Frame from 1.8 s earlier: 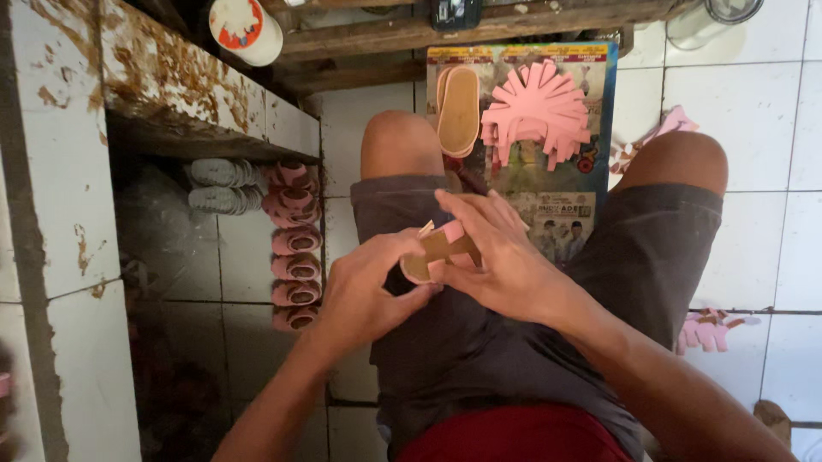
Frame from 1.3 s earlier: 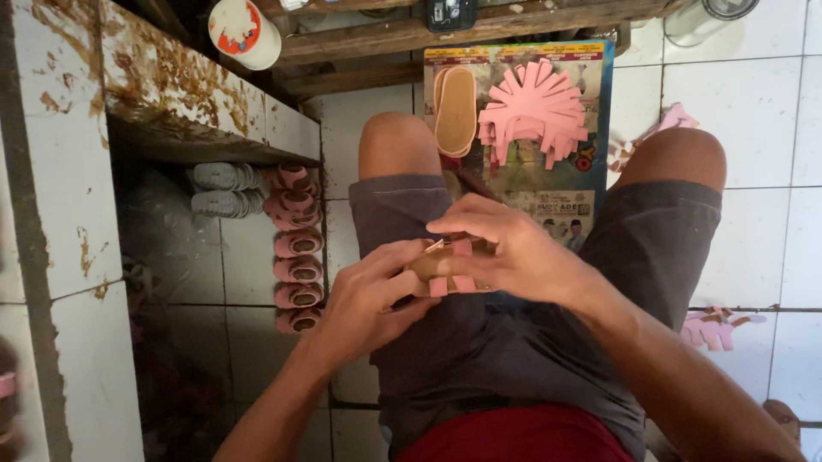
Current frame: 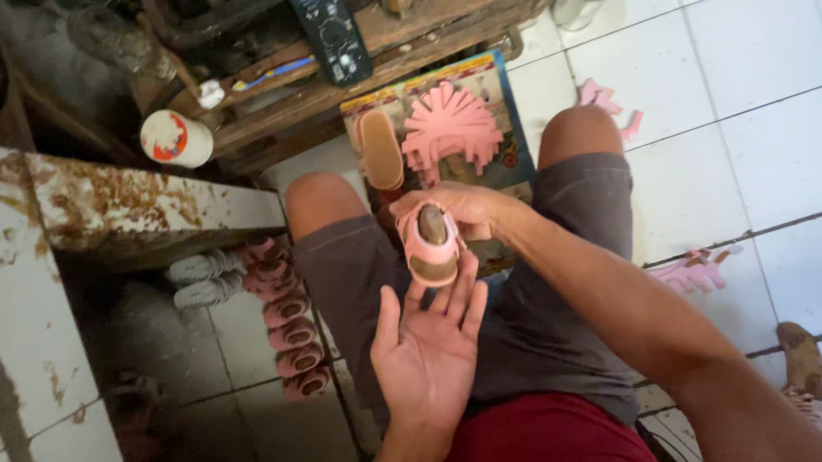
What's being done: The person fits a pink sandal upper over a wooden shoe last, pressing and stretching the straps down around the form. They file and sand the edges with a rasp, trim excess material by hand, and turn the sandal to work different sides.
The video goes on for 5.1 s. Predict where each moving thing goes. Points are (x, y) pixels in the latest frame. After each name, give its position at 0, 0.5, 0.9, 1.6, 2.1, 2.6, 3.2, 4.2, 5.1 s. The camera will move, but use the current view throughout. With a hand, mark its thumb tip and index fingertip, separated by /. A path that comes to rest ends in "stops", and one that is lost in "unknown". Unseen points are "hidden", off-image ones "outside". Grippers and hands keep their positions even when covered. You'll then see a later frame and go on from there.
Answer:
pink sandal on wooden shoe last: (430, 240) (427, 273) (405, 253) (399, 264) (389, 276) (395, 230) (438, 219) (408, 240) (432, 253)
left hand: (381, 288)/(429, 262) (397, 294)/(443, 277) (398, 296)/(378, 291) (393, 294)/(374, 287) (397, 295)/(370, 296) (413, 267)/(367, 267) (429, 260)/(402, 207) (373, 218)/(403, 206) (399, 231)/(431, 224)
right hand: (399, 207)/(399, 222) (398, 254)/(441, 237) (421, 264)/(392, 214) (380, 249)/(373, 241) (413, 287)/(385, 276) (455, 238)/(437, 188) (458, 250)/(446, 197) (477, 261)/(465, 243) (476, 285)/(471, 253)

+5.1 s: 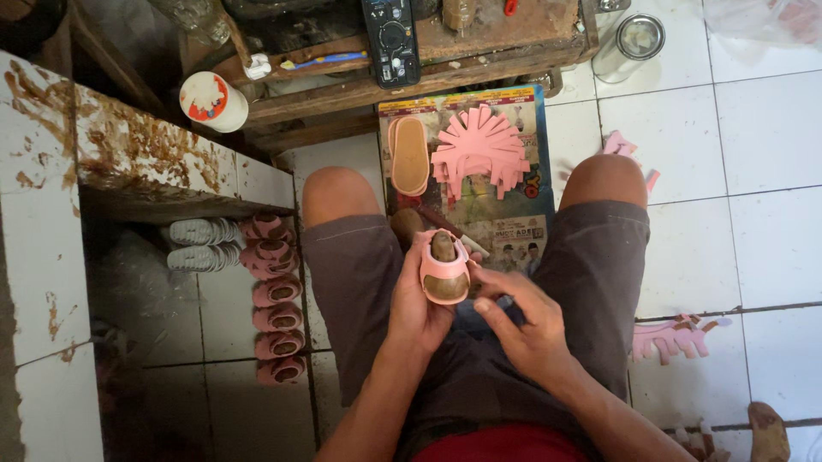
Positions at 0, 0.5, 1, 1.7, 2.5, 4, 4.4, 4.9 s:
pink sandal on wooden shoe last: (443, 264) (434, 272) (444, 270) (472, 261) (464, 274) (470, 259) (467, 255) (424, 285)
left hand: (416, 236)/(449, 236) (398, 254)/(413, 219) (406, 256)/(413, 225) (441, 239)/(458, 209) (442, 296)/(453, 236) (447, 279)/(457, 224) (448, 276)/(447, 226) (406, 279)/(419, 237)
right hand: (481, 304)/(482, 271) (474, 330)/(465, 288) (456, 344)/(491, 260) (514, 277)/(481, 248) (491, 284)/(465, 264) (495, 272)/(469, 247) (491, 278)/(482, 240) (479, 337)/(486, 286)

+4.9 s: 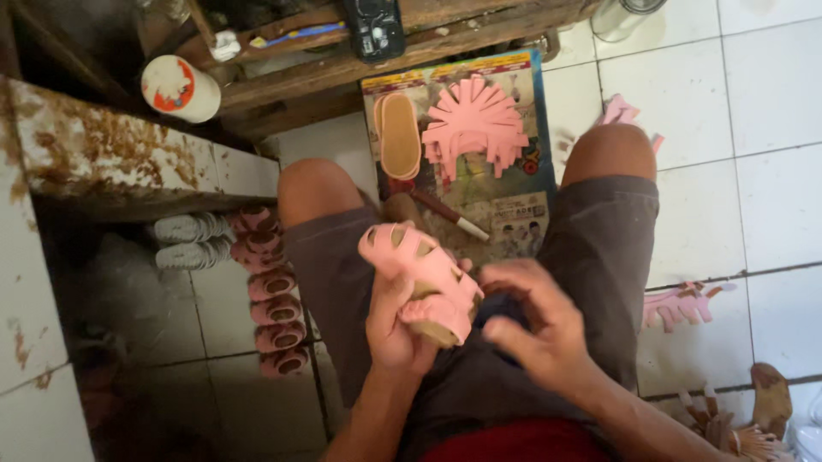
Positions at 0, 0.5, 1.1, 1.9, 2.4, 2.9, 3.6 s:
pink sandal on wooden shoe last: (423, 280) (476, 251) (443, 298) (436, 328) (445, 350) (453, 362) (448, 356)
left hand: (402, 276)/(414, 227) (396, 255)/(446, 209) (430, 284)/(442, 240) (461, 362)/(447, 280) (462, 374)/(455, 307) (461, 382)/(460, 318) (452, 349)/(450, 325)
right hand: (484, 329)/(488, 276) (503, 315)/(501, 243) (503, 303)/(497, 269) (485, 351)/(471, 327) (480, 369)/(476, 353) (482, 378)/(487, 372) (479, 346)/(483, 346)

